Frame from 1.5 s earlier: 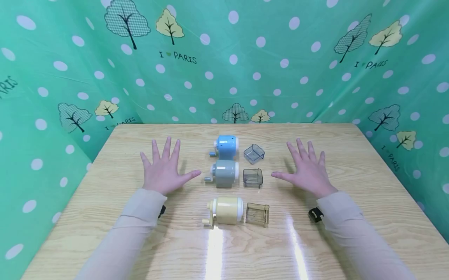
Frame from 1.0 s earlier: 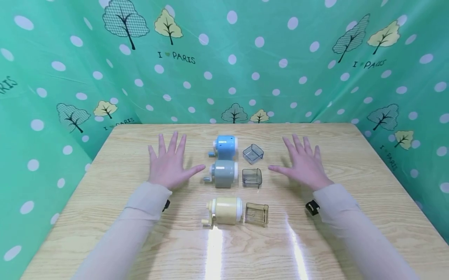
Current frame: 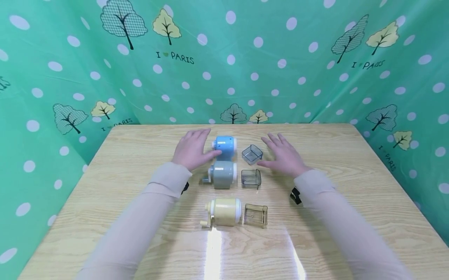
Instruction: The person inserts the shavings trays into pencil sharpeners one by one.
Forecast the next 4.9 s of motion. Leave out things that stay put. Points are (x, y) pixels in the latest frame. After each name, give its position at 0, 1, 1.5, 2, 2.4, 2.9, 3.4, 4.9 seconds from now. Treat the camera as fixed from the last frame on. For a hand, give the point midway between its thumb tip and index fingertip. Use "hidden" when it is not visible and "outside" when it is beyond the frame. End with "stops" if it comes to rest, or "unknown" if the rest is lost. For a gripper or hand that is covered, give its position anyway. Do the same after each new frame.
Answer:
clear blue-grey shavings tray: (252, 155) (252, 155) (251, 156) (250, 155) (250, 155) (250, 155) (247, 155) (240, 154)
left hand: (212, 140) (225, 144) (225, 144) stops
right hand: (258, 150) (253, 152) (251, 154) (250, 155) (250, 155) (250, 156) (248, 157) (238, 155)

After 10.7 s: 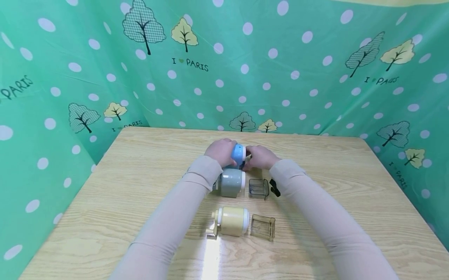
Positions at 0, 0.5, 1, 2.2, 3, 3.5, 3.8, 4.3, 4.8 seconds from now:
left hand: (235, 155) (234, 155) (234, 156) (236, 152) (240, 155) (246, 164) (244, 171) (236, 176) (234, 180)
right hand: (240, 162) (240, 162) (239, 162) (243, 158) (245, 161) (249, 172) (255, 181) (259, 189) (260, 190)

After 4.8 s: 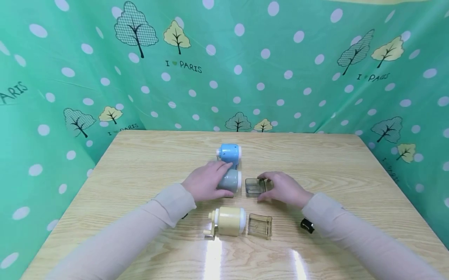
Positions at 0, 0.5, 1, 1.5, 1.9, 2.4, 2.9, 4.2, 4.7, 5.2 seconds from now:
clear smoky grey shavings tray: (255, 187) (256, 187) (256, 187) (253, 187) (250, 187) (247, 187) stops
right hand: (256, 189) (255, 190) (255, 190) (252, 190) (249, 190) (245, 189) (244, 189) (241, 189) stops

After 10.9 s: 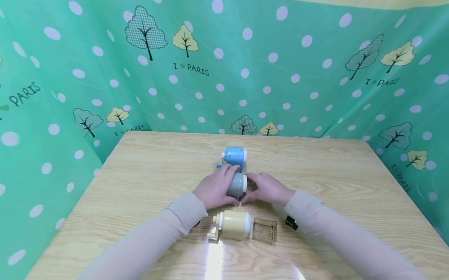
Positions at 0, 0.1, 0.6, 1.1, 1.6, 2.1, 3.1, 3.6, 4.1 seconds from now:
left hand: (237, 185) (238, 184) (238, 185) (240, 194) (243, 210) (242, 218) (242, 220) (245, 221) (247, 224)
right hand: (239, 191) (240, 191) (244, 186) (252, 191) (257, 209) (263, 229) (266, 234) stops

